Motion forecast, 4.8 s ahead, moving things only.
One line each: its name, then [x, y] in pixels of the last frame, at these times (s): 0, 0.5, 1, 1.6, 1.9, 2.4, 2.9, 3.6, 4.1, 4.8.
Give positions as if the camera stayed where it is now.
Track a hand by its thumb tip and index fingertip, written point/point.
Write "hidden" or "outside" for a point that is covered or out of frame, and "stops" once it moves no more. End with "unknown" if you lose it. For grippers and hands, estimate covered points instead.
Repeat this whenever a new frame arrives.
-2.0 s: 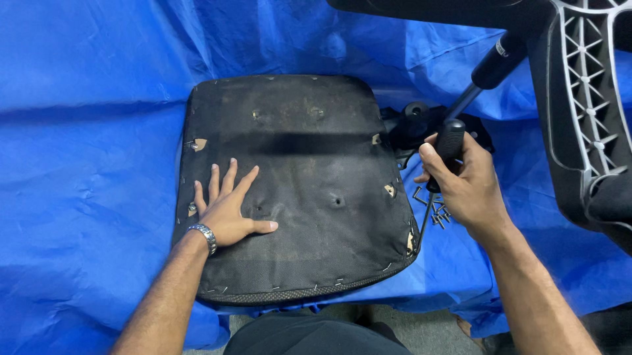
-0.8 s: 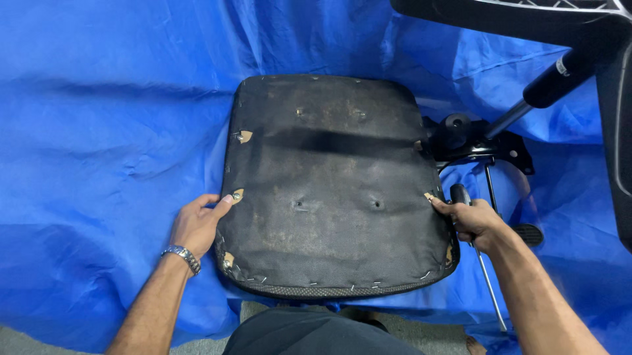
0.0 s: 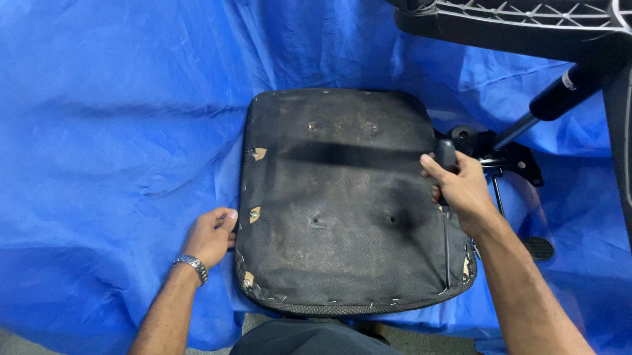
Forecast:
black-handled screwdriver: [446, 197] [309, 171] [316, 178] [263, 212] [257, 224] [251, 231] [251, 241] [256, 241] [248, 239] [256, 229]
left hand: [235, 212]/[241, 212] [246, 225]/[238, 199] [250, 226]/[240, 214] [251, 225]/[241, 214] [251, 225]/[242, 214] [251, 225]/[241, 214] [251, 226]/[241, 212] [246, 229]/[238, 217] [231, 212]/[248, 189] [236, 270]/[237, 249]
right hand: [424, 160]/[429, 167] [291, 155]/[291, 149] [301, 181]/[320, 164] [253, 208]/[270, 185] [246, 224]/[261, 187] [239, 244]/[250, 211] [228, 265]/[240, 253] [244, 242]/[254, 203] [238, 245]/[236, 207] [259, 215]/[250, 170]

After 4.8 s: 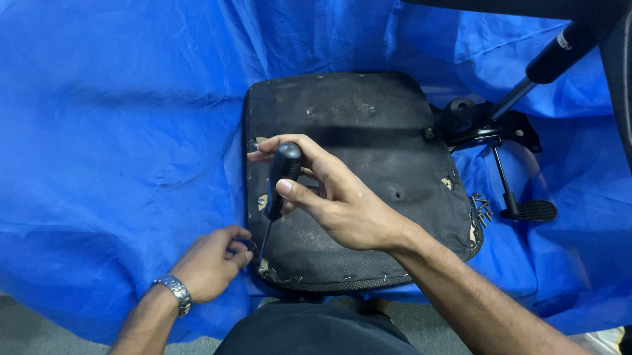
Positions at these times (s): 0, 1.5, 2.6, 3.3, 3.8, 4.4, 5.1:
black-handled screwdriver: [276, 200] [276, 207] [271, 216] [264, 212] [273, 228] [273, 220] [254, 226]
left hand: [252, 253]/[249, 234] [253, 267]/[251, 244] [250, 271]/[252, 248] [242, 269]/[247, 244] [234, 267]/[241, 247] [239, 267]/[252, 243] [241, 271]/[250, 245]
right hand: [279, 185]/[266, 147] [247, 220]/[257, 210] [239, 189]/[254, 209] [233, 236]/[274, 191] [263, 246]/[273, 203] [254, 217]/[296, 191] [267, 247]/[253, 227]

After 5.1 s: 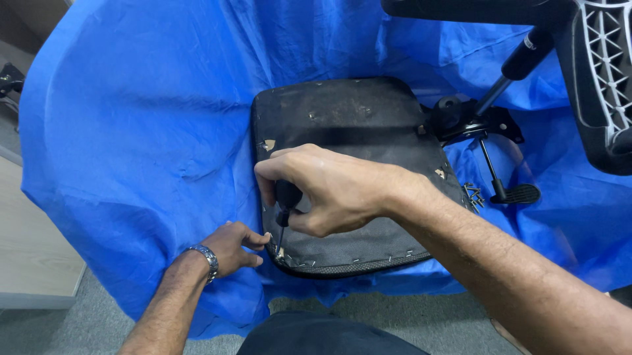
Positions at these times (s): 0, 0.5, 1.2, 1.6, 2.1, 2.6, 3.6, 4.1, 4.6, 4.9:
black-handled screwdriver: [285, 204] [277, 205] [272, 202] [264, 198] [294, 199] [288, 194] [275, 191] [290, 200] [294, 190] [306, 209]
right hand: [297, 221]/[284, 205] [237, 207]/[263, 186] [253, 231]/[268, 216] [253, 230]/[237, 177] [259, 191]/[305, 207] [284, 201]/[281, 168] [278, 208]/[253, 173] [264, 175]/[279, 157] [297, 187]/[276, 165] [273, 180]/[284, 184]

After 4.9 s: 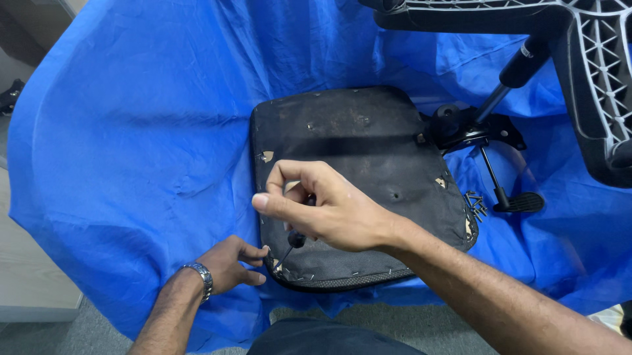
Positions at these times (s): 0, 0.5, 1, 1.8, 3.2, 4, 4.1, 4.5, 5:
black-handled screwdriver: [299, 230] [314, 219] [349, 215] [339, 209] [288, 215] [279, 217] [282, 216] [299, 205] [292, 215]
left hand: [261, 279]/[256, 254] [261, 277]/[260, 252] [273, 268]/[273, 261] [269, 268]/[267, 270] [267, 274]/[268, 269] [270, 278]/[266, 270] [270, 278]/[267, 269] [267, 279]/[261, 274] [270, 278]/[260, 276]
right hand: [265, 202]/[277, 204] [301, 222]/[321, 199] [359, 201]/[374, 208] [350, 205]/[355, 201] [283, 213]/[294, 191] [259, 213]/[282, 196] [265, 210]/[284, 195] [286, 194]/[306, 181] [278, 209]/[297, 194]

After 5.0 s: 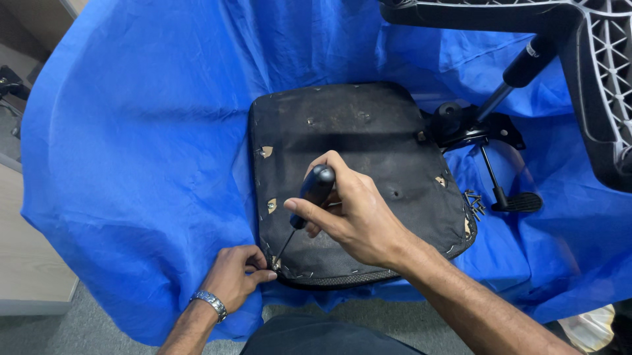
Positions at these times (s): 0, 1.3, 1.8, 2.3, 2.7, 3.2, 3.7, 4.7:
black-handled screwdriver: [304, 209] [288, 216] [293, 215] [280, 214] [276, 217] [265, 223] [267, 226] [280, 216]
left hand: [274, 273]/[264, 270] [272, 273]/[270, 256] [279, 266]/[273, 258] [280, 269]/[270, 261] [284, 265]/[271, 266] [288, 264]/[274, 266] [290, 267]/[269, 268] [285, 266]/[281, 262]
right hand: [290, 203]/[308, 188] [280, 216]/[291, 182] [282, 214]/[296, 180] [292, 220]/[277, 186] [249, 224]/[261, 194] [235, 219]/[253, 216] [220, 216]/[253, 193] [246, 175]/[258, 186]

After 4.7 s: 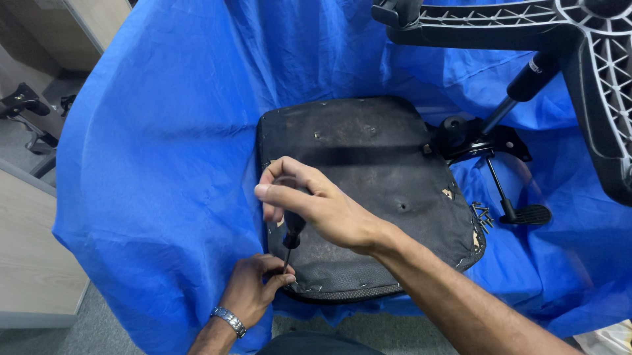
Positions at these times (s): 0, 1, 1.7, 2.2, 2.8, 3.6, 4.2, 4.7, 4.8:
black-handled screwdriver: [292, 229] [279, 222] [284, 224] [282, 222] [272, 228] [281, 221] [273, 226] [270, 238] [274, 237]
right hand: [260, 189]/[270, 199] [270, 184]/[247, 163] [267, 189]/[265, 184] [270, 188]/[261, 184] [253, 218]/[263, 187] [265, 213]/[264, 180] [262, 217]/[251, 171] [253, 239]/[247, 200] [255, 234]/[249, 192]

